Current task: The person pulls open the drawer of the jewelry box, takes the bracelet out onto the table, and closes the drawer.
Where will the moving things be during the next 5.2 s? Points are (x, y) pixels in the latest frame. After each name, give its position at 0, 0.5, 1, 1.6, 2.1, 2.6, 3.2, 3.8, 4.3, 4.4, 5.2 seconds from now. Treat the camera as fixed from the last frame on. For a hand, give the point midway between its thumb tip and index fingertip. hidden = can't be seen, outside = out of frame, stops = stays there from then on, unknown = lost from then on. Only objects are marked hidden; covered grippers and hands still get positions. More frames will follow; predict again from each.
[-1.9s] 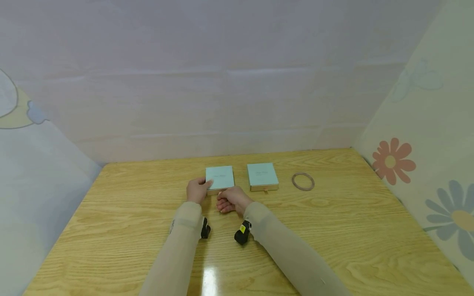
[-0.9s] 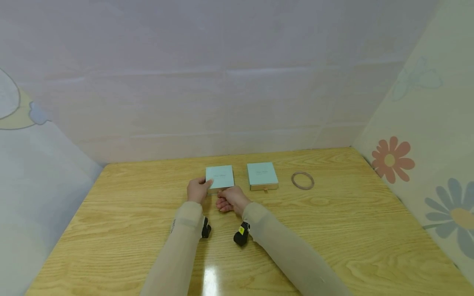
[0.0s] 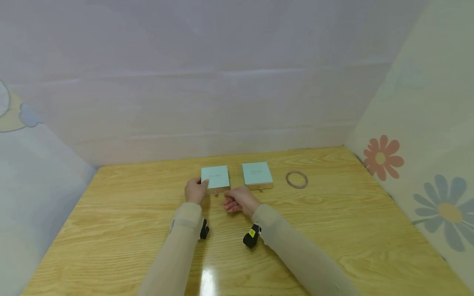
left hand: (211, 181) (205, 178) (205, 172) (214, 169) (221, 169) (227, 170) (234, 171) (241, 173) (245, 175) (246, 175) (248, 181)
right hand: (228, 197) (236, 195) (244, 196) (254, 196) (257, 197) (260, 197) (263, 195) stops

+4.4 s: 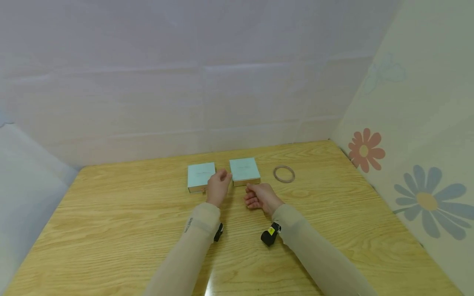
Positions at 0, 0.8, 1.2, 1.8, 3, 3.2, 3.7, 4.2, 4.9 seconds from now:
left hand: (234, 172) (236, 178) (240, 178) (242, 174) stops

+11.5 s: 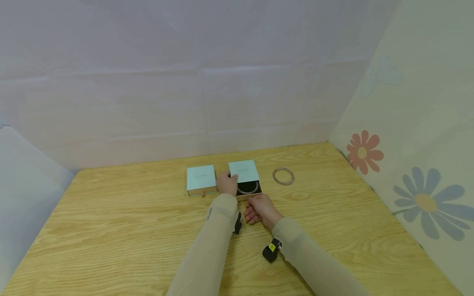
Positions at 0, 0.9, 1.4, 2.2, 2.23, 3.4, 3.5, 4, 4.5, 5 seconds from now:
right hand: (251, 206) (252, 206) (253, 207) (252, 207) (252, 208) (250, 189) (249, 189) (245, 193) stops

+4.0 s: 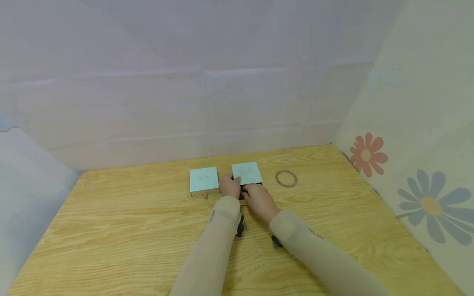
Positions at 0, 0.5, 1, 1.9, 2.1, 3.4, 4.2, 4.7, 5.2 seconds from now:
pale pink bangle bracelet: (244, 192) hidden hidden hidden hidden (250, 187) (260, 185) (262, 184) (269, 184)
right hand: (248, 195) (248, 198) (247, 197) (248, 196) (250, 195) (258, 193) (265, 182) (273, 181) (282, 180)

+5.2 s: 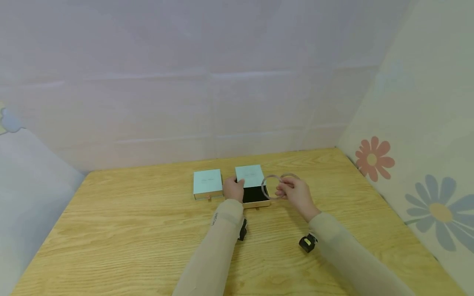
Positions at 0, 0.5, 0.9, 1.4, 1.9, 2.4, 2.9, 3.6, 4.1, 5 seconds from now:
pale pink bangle bracelet: (272, 187) (278, 186) (284, 186) (288, 188) (294, 189) (298, 189) (305, 190) (311, 192) (314, 192) (317, 189)
right hand: (285, 183) (293, 182) (298, 183) (304, 184) (311, 185) (315, 187) (321, 188) (328, 189) (331, 190) (333, 188)

